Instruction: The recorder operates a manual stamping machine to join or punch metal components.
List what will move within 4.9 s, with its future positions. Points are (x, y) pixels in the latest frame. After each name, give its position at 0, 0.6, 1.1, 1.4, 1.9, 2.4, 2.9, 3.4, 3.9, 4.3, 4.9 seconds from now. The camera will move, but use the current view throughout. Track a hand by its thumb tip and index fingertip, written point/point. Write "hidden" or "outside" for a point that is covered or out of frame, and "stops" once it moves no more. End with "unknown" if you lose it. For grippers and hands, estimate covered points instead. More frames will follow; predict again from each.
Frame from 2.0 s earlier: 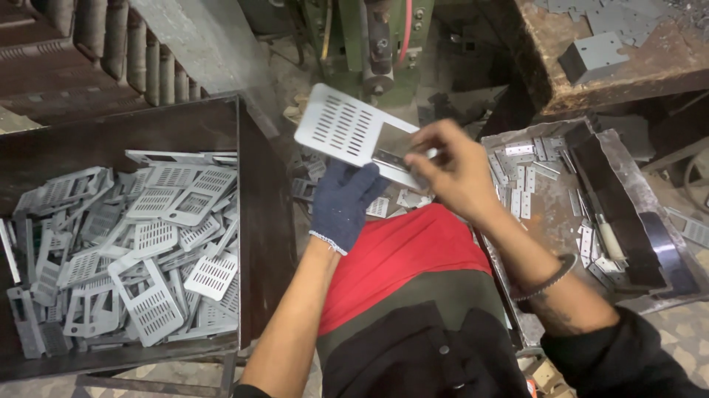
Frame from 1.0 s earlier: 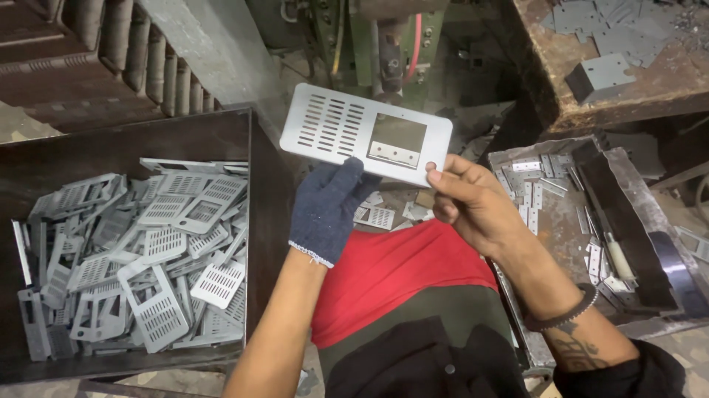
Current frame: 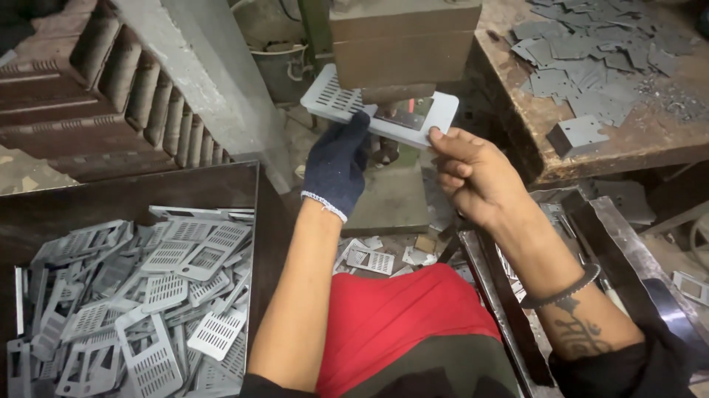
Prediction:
slotted grey metal panel: (379, 111) (384, 123) (397, 129) (397, 128) (369, 117) (365, 119) (352, 326) (354, 300) (420, 185) stops
small metal hinge: (397, 122) hidden hidden hidden hidden hidden hidden (338, 311) (394, 203) (399, 204) (400, 202)
small square metal cover plate: (583, 132) (583, 132) (583, 132) (583, 132) (583, 132) (583, 132) (589, 136) (595, 134) (419, 215) stops
left hand: (360, 117)/(366, 120) (356, 150)/(362, 116) (354, 125)/(356, 122) (355, 116)/(367, 118) (334, 139)/(333, 100) (353, 132)/(342, 109) (353, 308)/(348, 296) (325, 333)/(332, 318) (383, 226)/(390, 212) (391, 226)/(399, 212) (393, 224)/(399, 211)
right hand: (438, 132)/(447, 139) (443, 134)/(445, 142) (454, 142)/(453, 144) (461, 147)/(458, 147) (431, 137)/(429, 140) (532, 143)/(534, 143) (569, 152)/(617, 138) (581, 147)/(625, 137) (426, 240)/(451, 192) (451, 211)/(472, 178) (454, 196)/(449, 192)

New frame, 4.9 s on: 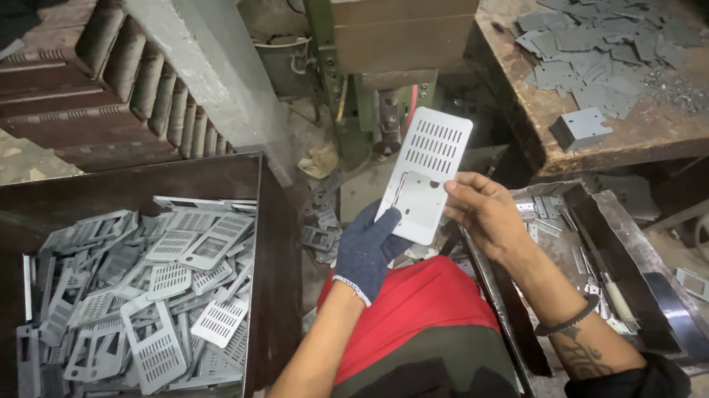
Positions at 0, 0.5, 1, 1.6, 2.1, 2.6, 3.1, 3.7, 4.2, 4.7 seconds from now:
slotted grey metal panel: (424, 174) (426, 173) (424, 175) (438, 171) (450, 156) (410, 110) (404, 122) (405, 122) (403, 119) (409, 120)
small metal hinge: (399, 190) (399, 190) (397, 192) (409, 185) (417, 175) (383, 120) (381, 122) (382, 120) (381, 119) hidden
small square metal cover plate: (420, 199) (419, 198) (417, 199) (429, 195) (440, 186) (409, 128) (404, 125) (405, 120) (406, 119) (415, 117)
left hand: (392, 212)/(398, 200) (390, 213)/(397, 200) (389, 214)/(394, 202) (397, 208)/(405, 195) (408, 203)/(415, 189) (381, 143)/(385, 136) (377, 143)/(385, 138) (385, 142)/(381, 122) (384, 139)/(377, 118) (389, 132)/(378, 112)
right hand: (453, 185)/(448, 181) (452, 184)/(447, 180) (450, 185)/(445, 182) (464, 182)/(462, 179) (479, 171)/(475, 164) (442, 107)/(434, 105) (438, 104)/(433, 102) (439, 91)/(434, 91) (438, 89)/(437, 91) (445, 79)/(436, 83)

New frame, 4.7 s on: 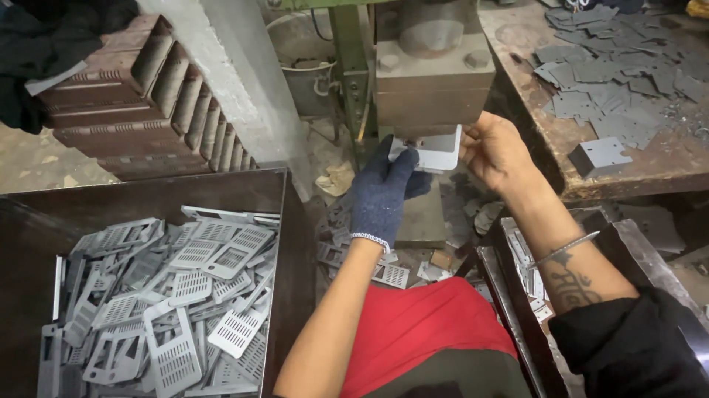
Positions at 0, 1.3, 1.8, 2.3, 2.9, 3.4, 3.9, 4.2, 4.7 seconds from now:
slotted grey metal panel: (237, 250) (237, 250) (203, 200) (238, 200) (378, 254) (377, 249) (395, 234) (399, 238) (404, 233)
small metal hinge: hidden hidden hidden hidden hidden hidden (453, 241) (429, 248) (421, 258)
left hand: (408, 156)/(397, 138) (278, 292)/(266, 284) (191, 247)/(211, 238) (212, 246)/(244, 201) (381, 281)/(387, 265) (377, 263)/(383, 246) (398, 259)/(399, 243) (401, 264)/(402, 248) (404, 263)/(405, 247)

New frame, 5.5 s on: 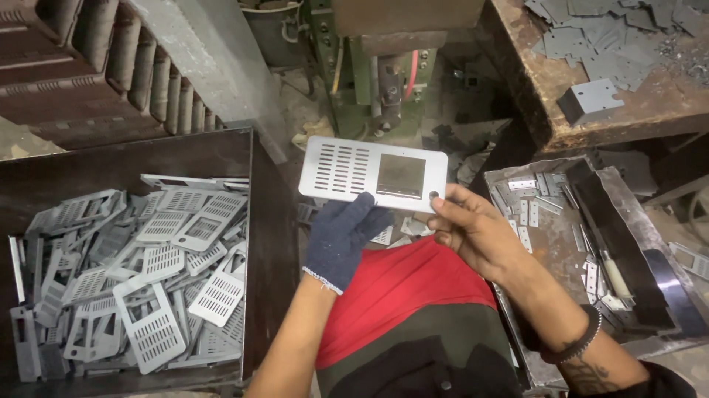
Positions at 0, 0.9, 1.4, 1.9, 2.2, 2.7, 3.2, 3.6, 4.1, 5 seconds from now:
slotted grey metal panel: (373, 175) (364, 85) (363, 88) (372, 88) (375, 83) (378, 87) (371, 78) (344, 76) (348, 81) (343, 314)
small metal hinge: (399, 195) (398, 102) hidden hidden hidden hidden hidden hidden hidden hidden
left hand: (361, 199)/(368, 192) (353, 118)/(359, 115) (355, 97)/(359, 94) (352, 125)/(348, 91) (336, 98)/(341, 95) (352, 134)/(354, 94) (337, 93)/(339, 87) (310, 103)/(310, 92) (334, 111)/(319, 86) (335, 314)/(334, 292)
right hand: (439, 202)/(433, 198) (455, 106)/(448, 105) (448, 87)/(446, 85) (455, 83)/(454, 86) (460, 81)/(457, 81) (471, 88)/(464, 88) (463, 90)/(460, 91) (430, 86)/(427, 88) (451, 97)/(446, 98) (570, 117)/(620, 98)

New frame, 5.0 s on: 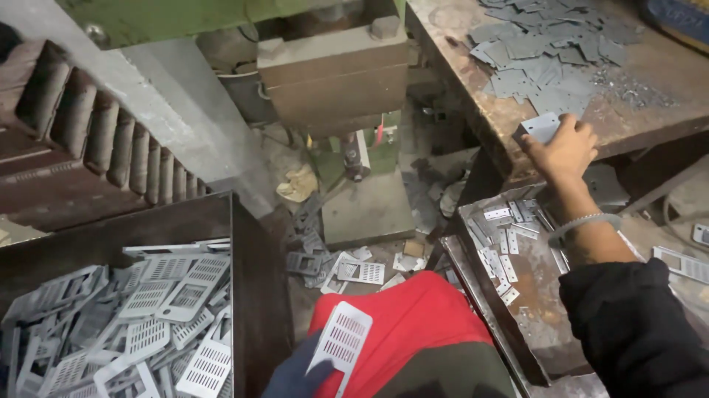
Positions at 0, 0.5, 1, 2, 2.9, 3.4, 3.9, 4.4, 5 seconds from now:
slotted grey metal panel: (336, 356) (323, 316) (374, 189) (387, 186) (388, 184) (388, 185) (397, 180) (368, 142) (360, 153)
small metal hinge: hidden (312, 335) (358, 208) (363, 200) (363, 198) (361, 200) (369, 197) (339, 149) (336, 157)
small square metal cover plate: (543, 126) (524, 109) (378, 216) (381, 212) (381, 210) (379, 211) (387, 208) (359, 162) (357, 163)
left hand: (328, 357)/(325, 333) (312, 355)/(316, 334) (356, 227)/(364, 208) (357, 221)/(364, 202) (355, 220)/(362, 207) (354, 222)/(361, 209) (362, 220)/(366, 203) (335, 173)/(345, 165) (339, 188)/(337, 164)
right hand: (524, 140)/(564, 119) (513, 127)/(546, 113) (389, 240)/(393, 192) (409, 195)/(411, 193) (413, 195)/(409, 191) (411, 196)/(407, 192) (421, 194)/(417, 186) (395, 137)/(387, 133) (394, 136)/(393, 134)

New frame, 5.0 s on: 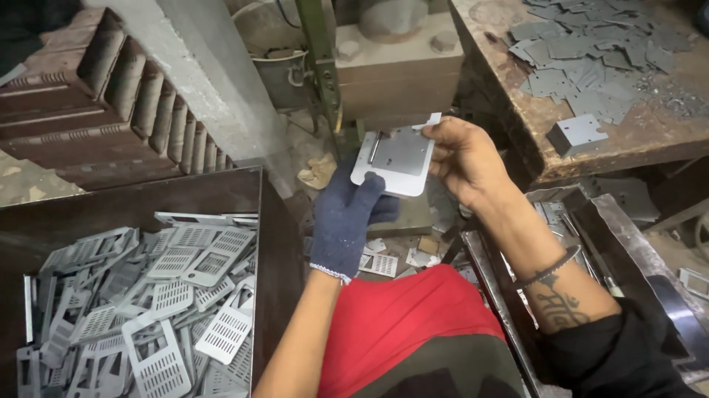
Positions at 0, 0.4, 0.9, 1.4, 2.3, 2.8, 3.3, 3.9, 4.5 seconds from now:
small metal hinge: (373, 148) (382, 140) (383, 135) hidden hidden hidden hidden hidden hidden
small square metal cover plate: (401, 151) (412, 142) (410, 136) (414, 135) hidden hidden hidden hidden hidden
slotted grey metal panel: (217, 255) (217, 255) (217, 255) (217, 255) (233, 260) (238, 261) (214, 244) (374, 236) (351, 225)
left hand: (376, 178)/(375, 155) (386, 163)/(374, 139) (385, 161)/(381, 141) (386, 153)/(375, 130) (232, 229)/(231, 219) (251, 285)/(248, 284) (255, 277)/(241, 277) (360, 236)/(353, 227) (349, 243)/(350, 231)
right hand: (432, 132)/(432, 130) (439, 119)/(436, 116) (440, 117)/(433, 112) (441, 102)/(432, 105) unknown

